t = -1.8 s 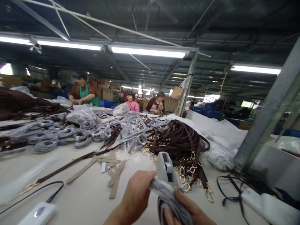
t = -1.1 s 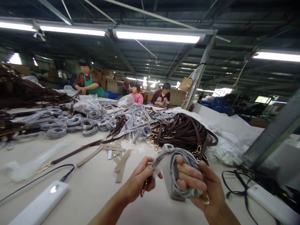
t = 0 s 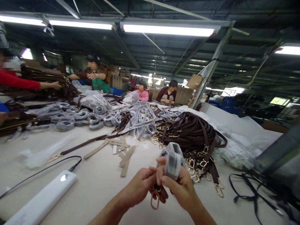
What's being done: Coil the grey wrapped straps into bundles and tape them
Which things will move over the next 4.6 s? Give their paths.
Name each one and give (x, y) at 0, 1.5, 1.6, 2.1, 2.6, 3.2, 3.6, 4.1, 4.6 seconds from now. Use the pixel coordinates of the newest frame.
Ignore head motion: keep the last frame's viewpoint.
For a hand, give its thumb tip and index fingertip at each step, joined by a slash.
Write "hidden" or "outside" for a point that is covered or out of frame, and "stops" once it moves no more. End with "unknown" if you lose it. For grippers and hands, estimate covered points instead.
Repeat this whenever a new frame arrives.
grey wrapped strap with gold clasps: (172, 162) (166, 163) (166, 164) (165, 172) (169, 169) (171, 177) (174, 188) (177, 187) (172, 180)
left hand: (164, 171)/(168, 191) (159, 168)/(156, 175) (158, 169)/(153, 176) (161, 193)/(165, 169) (164, 175)/(168, 167) (154, 173)/(163, 169) (173, 193)/(174, 170) (172, 200)/(174, 171) (169, 191)/(162, 162)
right hand: (164, 176)/(159, 162) (177, 168)/(168, 161) (177, 168)/(168, 161) (183, 175)/(174, 174) (180, 175)/(173, 174) (179, 164)/(176, 191) unknown

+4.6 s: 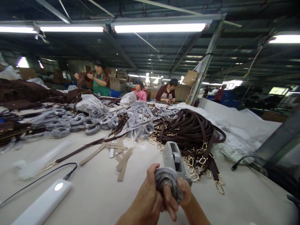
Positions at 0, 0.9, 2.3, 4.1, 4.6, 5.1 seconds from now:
grey wrapped strap with gold clasps: (167, 183) (143, 186) (99, 172) (145, 161) (147, 166) (150, 169)
paper wrapping strip: hidden hidden (122, 171) (152, 173) (147, 166) (150, 168)
left hand: (164, 195)/(157, 164) (137, 189)/(141, 164) (90, 173)/(101, 178) (145, 162)/(147, 159) (150, 169)/(150, 171) (151, 175)/(152, 179)
right hand: (176, 182)/(169, 202) (147, 178)/(138, 169) (123, 162)/(123, 161) (149, 166)/(147, 163) (151, 169)/(149, 175) (152, 166)/(154, 171)

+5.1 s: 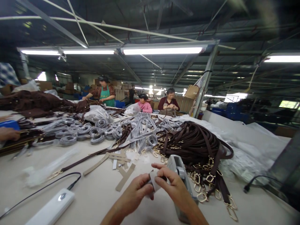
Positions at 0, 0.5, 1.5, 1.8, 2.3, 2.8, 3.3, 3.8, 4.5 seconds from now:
grey wrapped strap with gold clasps: (154, 181) (148, 183) (136, 185) (143, 188) (145, 185) (147, 187) (149, 192) (141, 192) (138, 198)
paper wrapping strip: (154, 180) (150, 181) (139, 183) (144, 187) (144, 183) (146, 186) (146, 191) (140, 183) (139, 191)
left hand: (155, 187)/(156, 191) (151, 188)/(151, 195) (140, 188)/(137, 193) (140, 195)/(139, 197) (144, 191)/(143, 197) (146, 192)/(143, 199) (143, 194)/(146, 197) (142, 188)/(144, 190) (140, 195)/(142, 194)
right hand: (156, 178)/(158, 184) (151, 180)/(152, 180) (146, 178)/(143, 186) (143, 179)/(141, 183) (142, 174)/(142, 181) (147, 185)/(144, 187) (144, 182)/(145, 187) (144, 180)/(142, 188) (144, 192)/(138, 196)

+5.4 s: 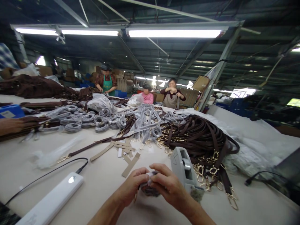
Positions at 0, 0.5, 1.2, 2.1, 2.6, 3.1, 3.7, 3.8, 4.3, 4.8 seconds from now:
grey wrapped strap with gold clasps: (151, 186) (147, 186) (155, 171) (156, 167) (162, 173) (164, 177) (157, 171) (157, 173) (159, 173) (162, 174)
paper wrapping strip: (150, 178) (148, 181) (151, 172) (150, 167) (155, 170) (158, 176) (153, 175) (153, 176) (155, 177) (164, 180)
piece of clear tape: hidden hidden hidden (202, 208) (197, 209) (158, 176) (153, 175) (153, 176) (155, 177) (164, 180)
left hand: (152, 179)/(152, 178) (153, 181)/(153, 179) (154, 174)/(152, 175) (153, 167)/(151, 165) (156, 169)/(154, 170) (161, 178)/(159, 179) (156, 174)/(153, 180) (154, 172)/(153, 179) (155, 173)/(156, 178) (160, 183)/(164, 179)
right hand: (153, 182)/(151, 185) (148, 183)/(150, 187) (195, 169)/(194, 177) (206, 206)/(212, 215) (193, 219)/outside (159, 178)/(165, 190) (153, 176)/(160, 188) (154, 179)/(158, 187) (154, 178)/(155, 172) (157, 183)/(158, 182)

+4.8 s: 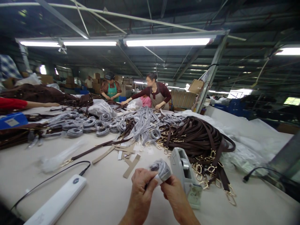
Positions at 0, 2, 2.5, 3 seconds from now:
grey wrapped strap with gold clasps: (160, 171) (142, 161) (107, 149) (137, 185)
paper wrapping strip: (162, 176) (144, 158) (108, 142) hidden
left hand: (158, 178)/(162, 175) (141, 174)/(145, 168) (104, 179)/(109, 182) (116, 177)/(117, 178)
right hand: (155, 179)/(157, 179) (139, 155)/(140, 164) (103, 146)/(107, 152) (144, 190)/(150, 183)

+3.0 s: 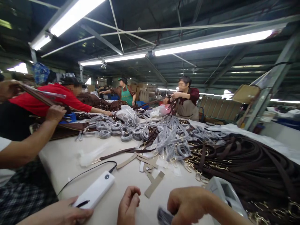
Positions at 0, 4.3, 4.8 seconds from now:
grey wrapped strap with gold clasps: hidden (176, 183) outside
right hand: outside/(184, 223) (184, 142)/(184, 150) unknown

